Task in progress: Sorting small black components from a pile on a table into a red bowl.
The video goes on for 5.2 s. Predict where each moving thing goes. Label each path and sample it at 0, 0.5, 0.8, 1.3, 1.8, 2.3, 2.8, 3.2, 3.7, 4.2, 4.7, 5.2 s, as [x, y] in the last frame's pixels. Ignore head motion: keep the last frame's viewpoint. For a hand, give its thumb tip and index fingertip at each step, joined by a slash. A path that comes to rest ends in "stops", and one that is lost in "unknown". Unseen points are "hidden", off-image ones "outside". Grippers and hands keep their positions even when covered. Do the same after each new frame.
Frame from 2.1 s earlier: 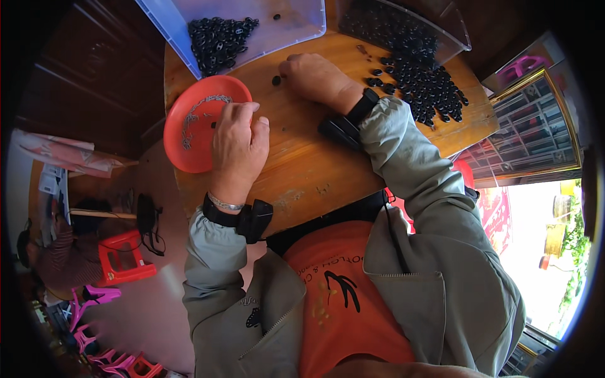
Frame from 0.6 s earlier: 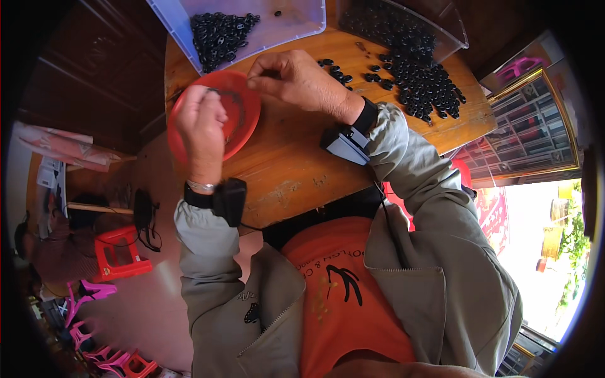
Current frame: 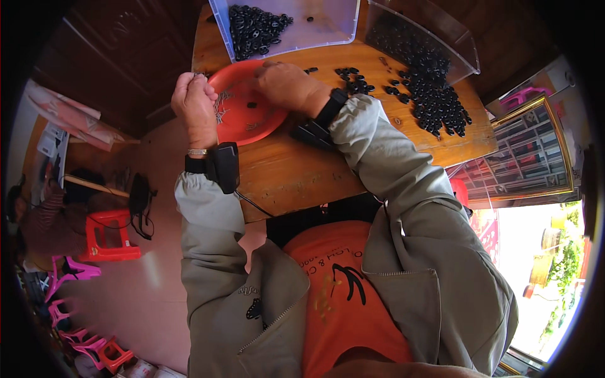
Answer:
red plastic bowl: [246, 102] [281, 100] stops
small black plastic base: [199, 76] [234, 78] [241, 78] [245, 78] [277, 86] [282, 90] [282, 89] [275, 85] [278, 88] [284, 90] [286, 92] [278, 87]
small metal pin: hidden hidden hidden hidden [293, 74] [286, 84] [283, 85] [277, 80] [282, 84] [287, 87] [291, 89] [281, 83]
black oval plastic cap: hidden hidden hidden hidden hidden hidden hidden hidden hidden [323, 60] [297, 87] [286, 89]
left hand: [199, 75]/[207, 79] [237, 79]/[243, 85] [244, 79]/[248, 87] [247, 79]/[251, 87] [278, 88]/[279, 97] [282, 91]/[280, 98] [286, 94]/[282, 99] [273, 88]/[275, 96] [276, 89]/[278, 98] [284, 90]/[284, 101] [287, 92]/[288, 102] [274, 88]/[283, 93]
right hand: [263, 91]/[263, 88] [294, 86]/[294, 84] [280, 96]/[286, 92] [280, 85]/[282, 80] [302, 74]/[296, 77] [293, 82]/[288, 88] [290, 90]/[292, 87] [355, 52]/[354, 48] [348, 70]/[349, 68] [332, 60]/[323, 56] [306, 86]/[291, 79] [294, 93]/[281, 87]

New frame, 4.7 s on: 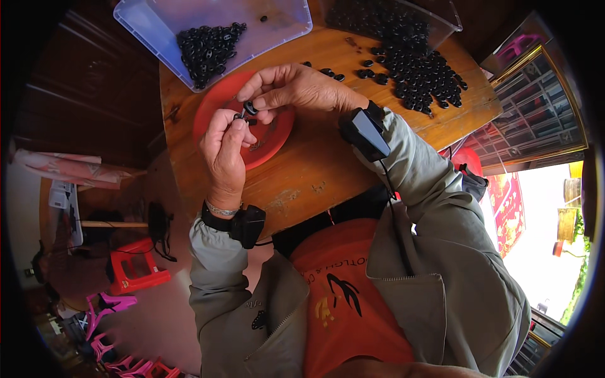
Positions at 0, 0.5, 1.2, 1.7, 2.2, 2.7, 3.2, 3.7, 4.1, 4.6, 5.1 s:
small metal pin: [243, 112] [232, 109] [230, 107] [241, 110] hidden hidden hidden hidden hidden hidden hidden
black oval plastic cap: [250, 108] [238, 114] [246, 102] [247, 100] [243, 111] [239, 111] [240, 110] [244, 111] [247, 116] hidden hidden
left hand: [238, 118]/[245, 126] [226, 117]/[237, 119] [224, 114]/[234, 121] [237, 116]/[240, 127] [241, 117]/[242, 130] [238, 116]/[243, 127] [235, 117]/[244, 124] [234, 114]/[248, 122] [236, 114]/[251, 121] [235, 116]/[252, 125] [233, 115]/[246, 119]
right hand: [258, 104]/[242, 101] [248, 116]/[234, 113] [252, 97]/[243, 100] [254, 97]/[248, 94] [249, 110]/[245, 107] [250, 115]/[240, 109] [248, 122]/[238, 111] [252, 124]/[238, 107] [253, 127]/[239, 109] [253, 131]/[246, 121] [268, 69]/[262, 56]

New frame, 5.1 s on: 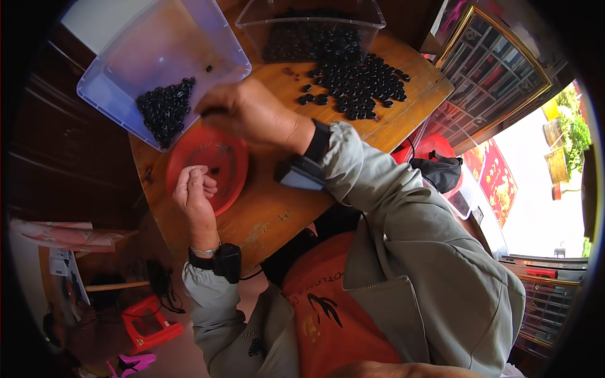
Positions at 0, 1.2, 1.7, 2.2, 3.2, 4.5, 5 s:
small black plastic base: hidden hidden hidden [212, 158] [177, 167] [163, 169] [180, 168]
left hand: [194, 168]/[206, 169] [200, 166]/[210, 170] [187, 167]/[198, 167] [208, 165]/[213, 164] [177, 167]/[184, 169] [162, 170]/[169, 172] [177, 168]/[186, 175]
right hand: [211, 121]/[203, 111] [252, 105]/[250, 103] [240, 102]/[242, 101] [216, 153]/[209, 152] [225, 184]/[226, 182] [202, 177]/[204, 172] [200, 148]/[203, 144]

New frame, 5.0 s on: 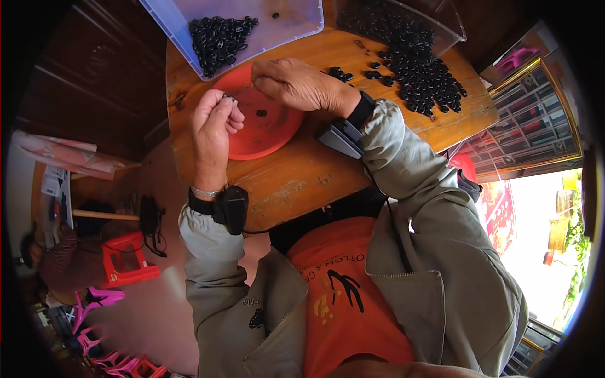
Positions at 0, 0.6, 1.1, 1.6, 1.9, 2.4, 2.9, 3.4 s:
small black plastic base: [230, 97] [245, 103] [249, 104] [207, 96] [212, 97] [226, 96] [242, 99] [231, 96]
small metal pin: [248, 88] [249, 98] [229, 93] [210, 90] [217, 92] [231, 92] [246, 93] [233, 90]
black oval plastic cap: hidden hidden hidden hidden [311, 80] [296, 72] [278, 63] [246, 96]
left hand: [227, 96]/[233, 106] [246, 104]/[246, 110] [250, 105]/[252, 116] [206, 97]/[215, 100] [212, 98]/[219, 106] [224, 99]/[232, 106] [238, 98]/[249, 107] [225, 98]/[239, 101]
right hand: [259, 84]/[261, 81] [259, 101]/[259, 96] [260, 103]/[265, 97] [280, 70]/[279, 65] [332, 54]/[331, 51] [313, 79]/[313, 75] [284, 61]/[279, 60] [257, 93]/[254, 94]

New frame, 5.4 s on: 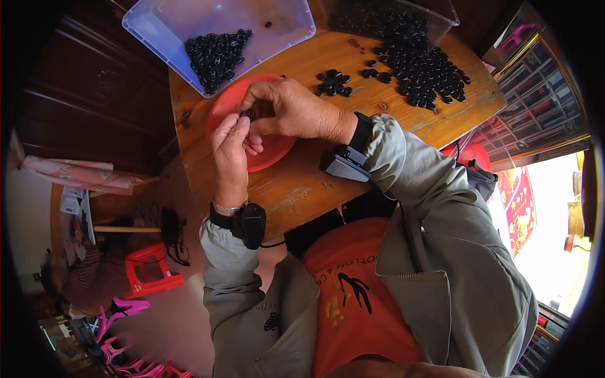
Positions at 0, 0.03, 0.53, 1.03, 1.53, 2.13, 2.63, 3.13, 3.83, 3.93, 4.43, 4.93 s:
small black plastic base: [260, 126] [260, 126] [260, 126] [260, 126] [260, 126] [260, 126] [249, 118] [237, 111] [233, 111] [233, 112] [208, 121] [199, 120]
left hand: [243, 116]/[254, 122] [243, 116]/[254, 122] [240, 118]/[255, 124] [238, 118]/[255, 125] [222, 117]/[236, 118] [217, 115]/[227, 117] [218, 115]/[228, 117] [230, 113]/[238, 115] [231, 113]/[240, 116] [233, 112]/[240, 115] [208, 119]/[214, 122] [198, 120]/[205, 121]
right hand: [255, 130]/[250, 113] [255, 130]/[249, 113] [258, 131]/[253, 119] [257, 134]/[257, 122] outside [270, 123]/[269, 116] [265, 125]/[254, 116] [242, 108]/[240, 108] [241, 110]/[237, 108] [241, 111]/[236, 109] [254, 113]/[253, 105] [258, 107]/[259, 103]

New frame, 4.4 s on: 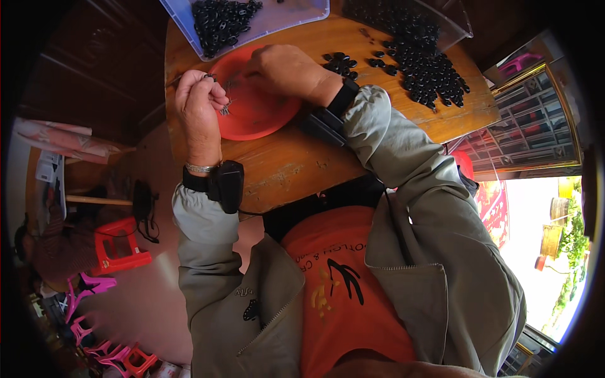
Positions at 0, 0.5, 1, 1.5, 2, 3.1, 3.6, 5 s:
small black plastic base: [208, 77] [198, 76] [199, 76] [200, 76] [203, 76] [234, 77] [238, 77] [237, 81]
small metal pin: hidden hidden hidden hidden hidden [245, 66] [240, 73] [237, 77]
left hand: [207, 77]/[213, 81] [195, 77]/[202, 80] [196, 77]/[204, 80] [197, 78]/[205, 79] [201, 76]/[207, 78] [233, 79]/[236, 85] [237, 81]/[237, 87] [242, 83]/[242, 90]
right hand: [253, 82]/[253, 74] [258, 77]/[258, 73] [255, 83]/[243, 85] [266, 86]/[261, 82] [271, 105]/[271, 100] [252, 58]/[250, 62] [243, 69]/[241, 74] [246, 78]/[248, 77]

